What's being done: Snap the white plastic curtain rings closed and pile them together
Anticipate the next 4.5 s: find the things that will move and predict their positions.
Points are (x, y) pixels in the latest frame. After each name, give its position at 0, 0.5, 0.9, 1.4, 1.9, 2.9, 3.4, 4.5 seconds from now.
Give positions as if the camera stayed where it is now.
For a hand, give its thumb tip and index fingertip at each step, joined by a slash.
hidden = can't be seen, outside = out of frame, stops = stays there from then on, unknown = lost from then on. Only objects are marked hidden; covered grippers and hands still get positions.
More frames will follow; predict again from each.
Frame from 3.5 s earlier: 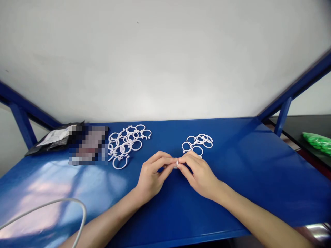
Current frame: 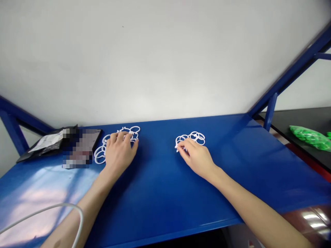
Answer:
white plastic curtain ring: hidden (143, 137) (166, 159) (167, 160) (167, 165) (185, 144) hidden hidden
white plastic curtain ring: hidden hidden hidden hidden hidden (135, 140) (167, 160) (169, 168)
left hand: (137, 139)/(134, 137) (143, 142)/(142, 143) (163, 159)/(165, 164) (164, 160)/(165, 161) (160, 164)/(165, 169) (139, 141)/(139, 142) (164, 162)/(166, 164) (167, 169)/(168, 173)
right hand: (179, 146)/(178, 148) (176, 150)/(174, 144) (170, 159)/(166, 161) (168, 162)/(166, 162) (168, 166)/(168, 169) (182, 143)/(182, 142) (167, 164)/(165, 161) (170, 168)/(169, 173)

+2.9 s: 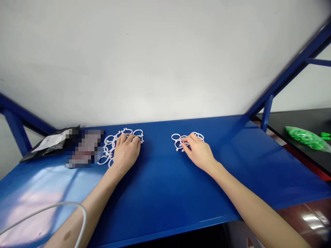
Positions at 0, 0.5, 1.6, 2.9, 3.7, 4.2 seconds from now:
white plastic curtain ring: (137, 141) (169, 159) (171, 167) hidden hidden hidden
white plastic curtain ring: (138, 133) (138, 133) (138, 133) (169, 158) (169, 160) (170, 167)
left hand: (140, 141)/(141, 143) (165, 161)/(167, 163) (168, 168)/(169, 171) (167, 160)/(167, 164) (166, 161)/(167, 162) (168, 167)/(169, 172)
right hand: (183, 143)/(183, 142) (169, 162)/(166, 160) (171, 166)/(170, 171) (169, 162)/(168, 162) (170, 161)/(168, 162) (171, 165)/(170, 170)

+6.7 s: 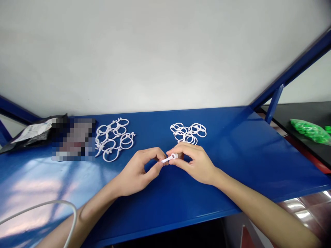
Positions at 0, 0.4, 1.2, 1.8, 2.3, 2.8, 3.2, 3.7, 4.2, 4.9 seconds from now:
white plastic curtain ring: (169, 158) (168, 160) (169, 160) (192, 136) hidden hidden hidden hidden hidden hidden
left hand: (165, 162)/(164, 168) (166, 157)/(167, 158) (166, 160)/(167, 163) (94, 122)/(95, 116) (76, 127)/(78, 127) unknown
right hand: (169, 160)/(166, 158) (167, 159)/(166, 156) (170, 159)/(169, 164) (187, 130)/(185, 125) (185, 132)/(185, 127) (183, 135)/(183, 129) (182, 134)/(183, 128) (181, 121)/(183, 117) (185, 122)/(186, 118) (188, 133)/(188, 128)

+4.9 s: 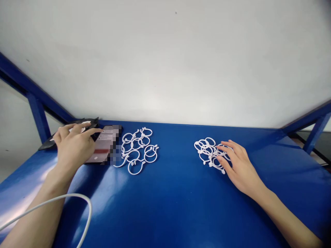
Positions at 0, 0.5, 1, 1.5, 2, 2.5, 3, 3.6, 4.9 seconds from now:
white plastic curtain ring: hidden hidden hidden hidden hidden hidden (196, 172) (208, 188) (212, 167)
left hand: (90, 134)/(101, 130) (89, 135)/(100, 133) (90, 135)/(101, 134) (92, 137)/(97, 143) (88, 134)/(100, 128) (157, 157)/(152, 155) (192, 176)/(191, 180) (200, 181)/(197, 182) (184, 167)/(184, 161)
right hand: (218, 156)/(216, 149) (219, 157)/(216, 149) (220, 157)/(217, 149) (219, 157)/(217, 149) (219, 158)/(216, 150) (214, 161)/(212, 153) (209, 176)/(201, 163) (206, 179)/(205, 182) (214, 172)/(211, 173)

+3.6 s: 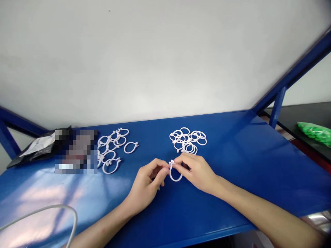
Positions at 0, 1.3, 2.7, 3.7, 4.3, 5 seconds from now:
white plastic curtain ring: (176, 172) (179, 152) hidden hidden hidden hidden
white plastic curtain ring: (130, 147) (130, 147) (173, 179) (192, 142) (190, 146) hidden
white plastic curtain ring: (110, 166) (110, 166) (110, 166) (112, 166) (151, 168) (164, 171)
left hand: (167, 167)/(167, 169) (154, 158)/(155, 152) (170, 179)/(174, 181) (114, 158)/(120, 155) (149, 165)/(146, 167) (163, 173)/(162, 173)
right hand: (173, 164)/(173, 168) (179, 157)/(179, 158) (171, 178)/(174, 183) (191, 142)/(189, 140) (189, 146)/(185, 145) (173, 171)/(169, 166)

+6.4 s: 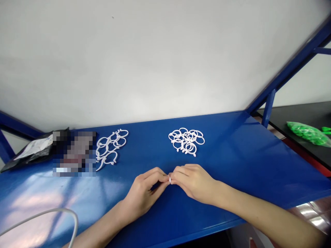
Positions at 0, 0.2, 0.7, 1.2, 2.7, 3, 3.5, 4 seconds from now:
white plastic curtain ring: (170, 179) (171, 165) (178, 151) stops
white plastic curtain ring: hidden hidden hidden (125, 150) (169, 177) (171, 183) (192, 143) (191, 147)
white plastic curtain ring: (123, 133) (123, 133) (123, 133) (123, 133) (123, 133) (123, 133) (123, 133) (147, 146)
left hand: (168, 180)/(171, 183) (160, 168)/(163, 165) (126, 145)/(124, 146) (130, 150)/(130, 149) (165, 175)/(169, 178) (163, 185)/(171, 191) (140, 149)/(139, 141) (145, 155)/(149, 156)
right hand: (171, 179)/(171, 183) (173, 168)/(173, 169) (181, 156)/(180, 152) (177, 162)/(175, 159) (168, 179)/(169, 180) (172, 182)/(172, 189) (188, 145)/(190, 146) (187, 147)/(186, 147)

